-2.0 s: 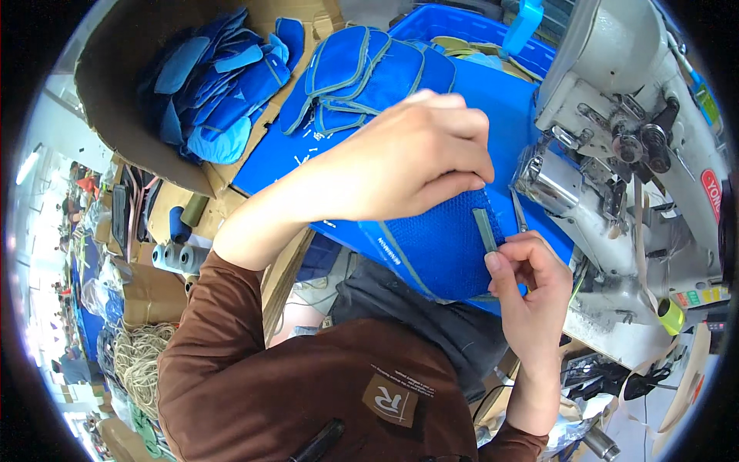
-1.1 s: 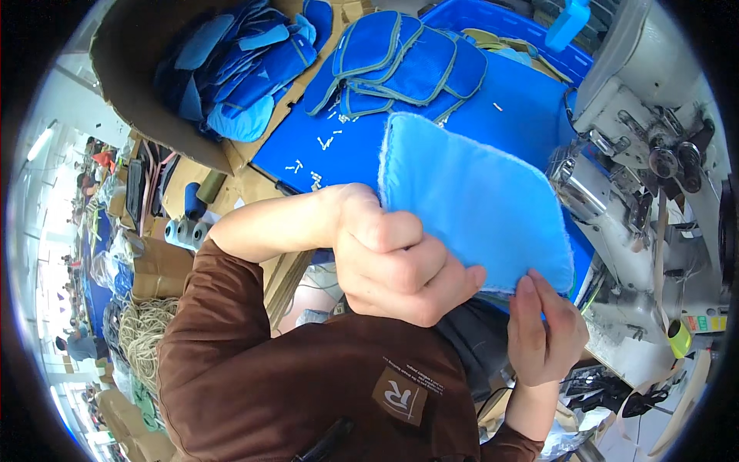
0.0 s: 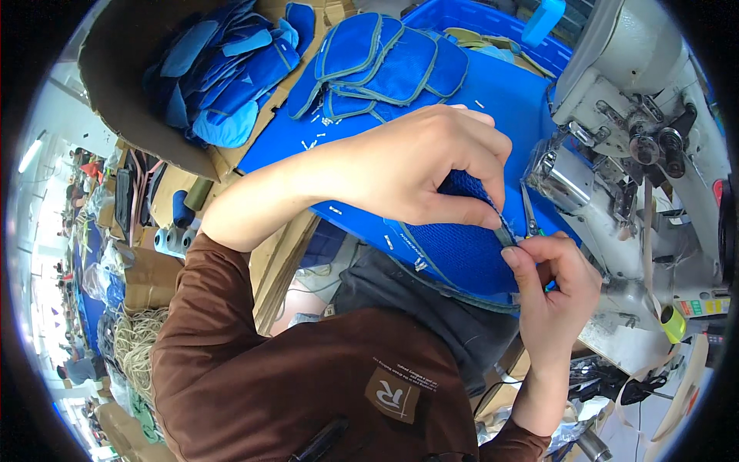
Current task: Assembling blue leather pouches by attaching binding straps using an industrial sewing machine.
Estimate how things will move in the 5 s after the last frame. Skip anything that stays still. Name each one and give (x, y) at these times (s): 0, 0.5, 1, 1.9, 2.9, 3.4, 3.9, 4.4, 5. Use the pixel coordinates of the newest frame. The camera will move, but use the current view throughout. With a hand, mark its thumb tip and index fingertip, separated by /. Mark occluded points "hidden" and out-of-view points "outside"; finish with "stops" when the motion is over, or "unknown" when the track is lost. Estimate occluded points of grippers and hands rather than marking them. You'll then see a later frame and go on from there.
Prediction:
blue mesh pouch panel: (453, 237) (450, 213) (481, 179) (495, 157) (513, 161) (521, 151) (513, 140) (521, 126) (523, 130)
grey binding strap: (491, 305) (502, 300) (521, 275) (501, 245) (478, 305) (494, 234) (494, 246) (496, 211) (488, 208)
left hand: (487, 228)/(488, 210) (514, 191)/(506, 181) (536, 159)/(533, 153) (546, 127)/(555, 112) (497, 250)/(499, 252) (526, 213)/(541, 193) (522, 218)/(541, 203) (522, 181)/(544, 170) (515, 180)/(534, 173)
right hand: (505, 250)/(523, 253) (511, 242)/(519, 238) (539, 196)/(529, 210) (541, 174)/(532, 183) (427, 362)/(424, 354) (532, 215)/(534, 224) (523, 203)/(525, 209) (511, 185)/(512, 186) (504, 181)/(505, 182)

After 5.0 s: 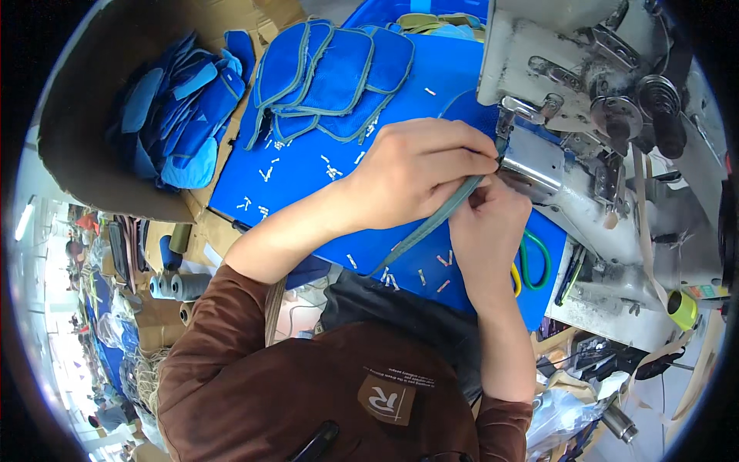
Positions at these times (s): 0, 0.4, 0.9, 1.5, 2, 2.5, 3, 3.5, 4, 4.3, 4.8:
blue mesh pouch panel: (464, 118) (467, 121) (471, 117) (462, 131) (470, 135) (470, 128) (471, 119) (468, 119) (441, 218) (445, 230) (441, 224)
grey binding strap: (439, 217) (431, 222) (436, 224) (439, 232) (447, 236) (448, 230) (443, 223) (439, 225) (441, 224) (457, 235) (451, 234)
left hand: (464, 180)/(484, 168) (464, 174)/(488, 167) (468, 180)/(491, 168) (465, 179)/(491, 171) (468, 192)/(491, 180) (470, 187)/(491, 175) (467, 176)/(494, 164) (465, 180)/(491, 171) (468, 182)/(490, 169) (467, 188)/(494, 173) (480, 185)/(493, 169)
right hand: (456, 180)/(459, 181) (463, 180)/(463, 185) (478, 178)/(470, 187) (486, 188)/(479, 195) (490, 187)/(483, 190) (483, 185)/(478, 185) (458, 179)/(456, 184) (469, 184)/(467, 187) (477, 181)/(473, 190) (492, 177)/(483, 176) (476, 186)/(474, 202)

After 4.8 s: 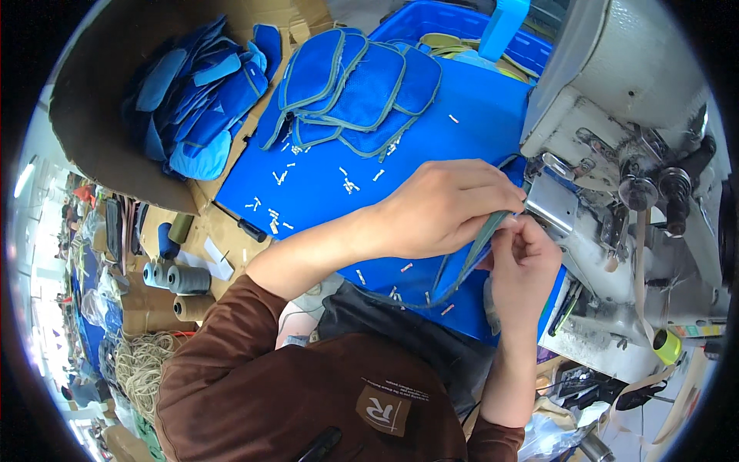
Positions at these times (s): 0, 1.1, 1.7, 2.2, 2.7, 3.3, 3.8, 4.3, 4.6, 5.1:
blue mesh pouch panel: (462, 254) (502, 175) (511, 172) (510, 169) (510, 163) (501, 158) (503, 168) (500, 170) (503, 171) (490, 168)
grey binding strap: (468, 263) (467, 275) (465, 267) (456, 258) (452, 255) (452, 258) (455, 262) (460, 268) stops
left hand: (501, 221)/(515, 208) (494, 242)/(515, 236) (496, 226)/(511, 221) (492, 213)/(512, 205) (484, 212)/(511, 207) (485, 216)/(511, 209) stops
right hand: (495, 221)/(491, 235) (517, 218)/(517, 211) (508, 214)/(503, 214) (476, 216)/(482, 223) (481, 220)/(484, 223) (492, 216)/(484, 222) (507, 216)/(495, 222) (502, 227)/(500, 236) (514, 215)/(509, 222) (513, 210)/(506, 218)

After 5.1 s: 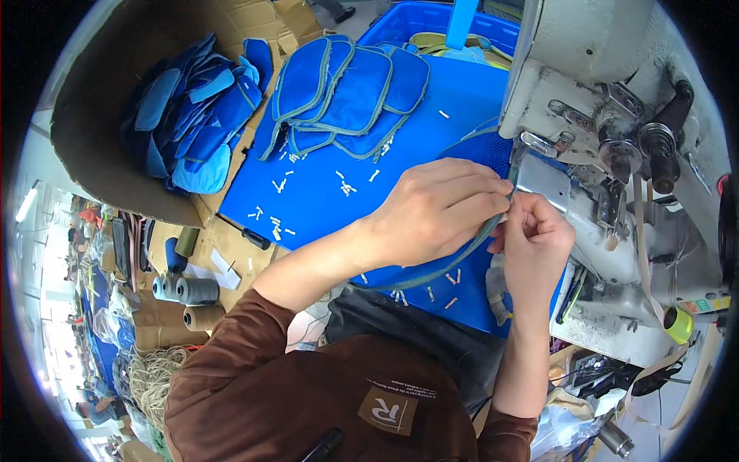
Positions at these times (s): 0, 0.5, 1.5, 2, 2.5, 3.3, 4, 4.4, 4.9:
blue mesh pouch panel: (479, 157) (480, 165) (469, 173) (469, 173) (489, 144) (488, 146) (485, 146) (487, 154) (476, 237)
grey binding strap: (453, 262) (453, 274) (486, 379) (455, 335) (440, 258) (429, 252) (425, 255) (437, 261) (441, 252)
left hand: (482, 209)/(503, 200) (478, 241)/(495, 231) (395, 376)/(392, 359) (321, 270)/(317, 226) (500, 194)/(509, 177) (480, 207)/(500, 194) (478, 210)/(501, 197) (479, 213)/(502, 201) (494, 197)/(507, 188)
right hand: (507, 198)/(500, 207) (494, 209)/(485, 221) (523, 360)/(482, 349) (452, 356)/(423, 351) (480, 254)/(484, 254) (480, 204)/(489, 217) (483, 206)/(478, 212) (487, 204)/(485, 215) (506, 196)/(500, 208)

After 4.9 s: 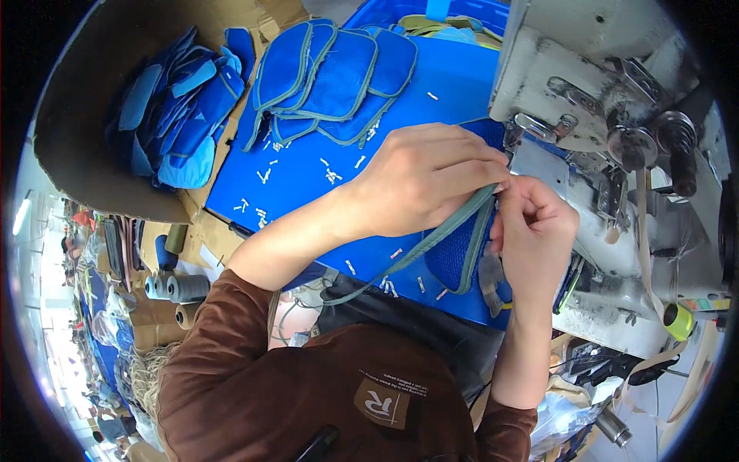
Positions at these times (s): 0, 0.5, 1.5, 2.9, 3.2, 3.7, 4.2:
blue mesh pouch panel: (464, 225) (453, 227) (459, 170) (464, 180) (464, 185) (471, 198) (465, 195)
grey binding strap: (427, 243) (429, 252) (442, 260) (465, 231) (430, 184) (392, 268) (389, 269)
scissors with yellow and green handles: (492, 275) hidden hidden (556, 254) (574, 282) (512, 297) (514, 296)
left hand: (483, 182)/(497, 173) (476, 196)/(497, 183) (498, 196)/(493, 207) (498, 206)/(501, 221) (480, 184)/(471, 196) (508, 174)/(500, 198) (507, 174)/(500, 196)
right hand: (497, 182)/(490, 194) (484, 207)/(484, 209) (488, 214)/(495, 205) (543, 306)/(570, 272) (534, 322)/(551, 294) (533, 328)/(483, 324) (537, 325)/(484, 335)

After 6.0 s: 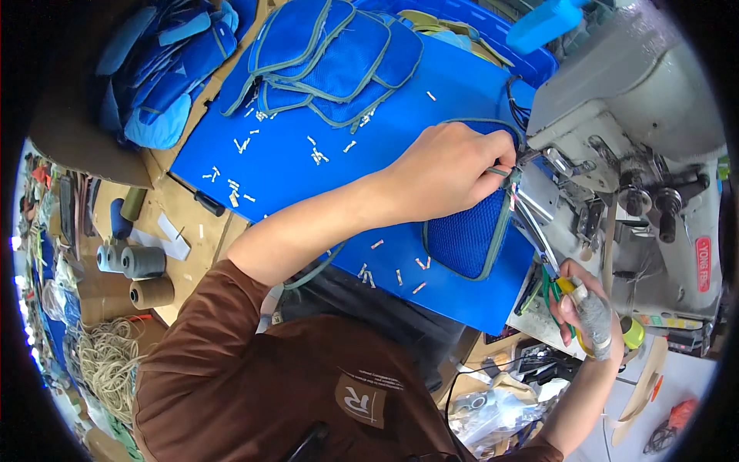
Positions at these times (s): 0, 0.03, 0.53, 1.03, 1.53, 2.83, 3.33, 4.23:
blue mesh pouch panel: (468, 208) (468, 207) (468, 197) (468, 197) (467, 195) (471, 209) (462, 211) (461, 221)
grey binding strap: (321, 266) (322, 266) (320, 260) (322, 260) (338, 281) (351, 266) (346, 279) (341, 277)
scissors with yellow and green handles: (551, 266) (552, 263) (560, 244) (569, 289) (479, 294) stops
left hand: (496, 174)/(497, 162) (498, 175)/(498, 162) (505, 212)/(502, 171) (497, 213)/(499, 164) (502, 212)/(487, 216) (500, 192)/(500, 183) (502, 188)/(498, 176) (501, 185)/(505, 146)
right hand: (550, 299)/(556, 286) (551, 298)/(558, 285) (555, 286)/(583, 268) (546, 326)/(573, 301) (502, 254)/(526, 231) (499, 217)/(499, 211) (502, 200)/(498, 205) (507, 196)/(496, 197)

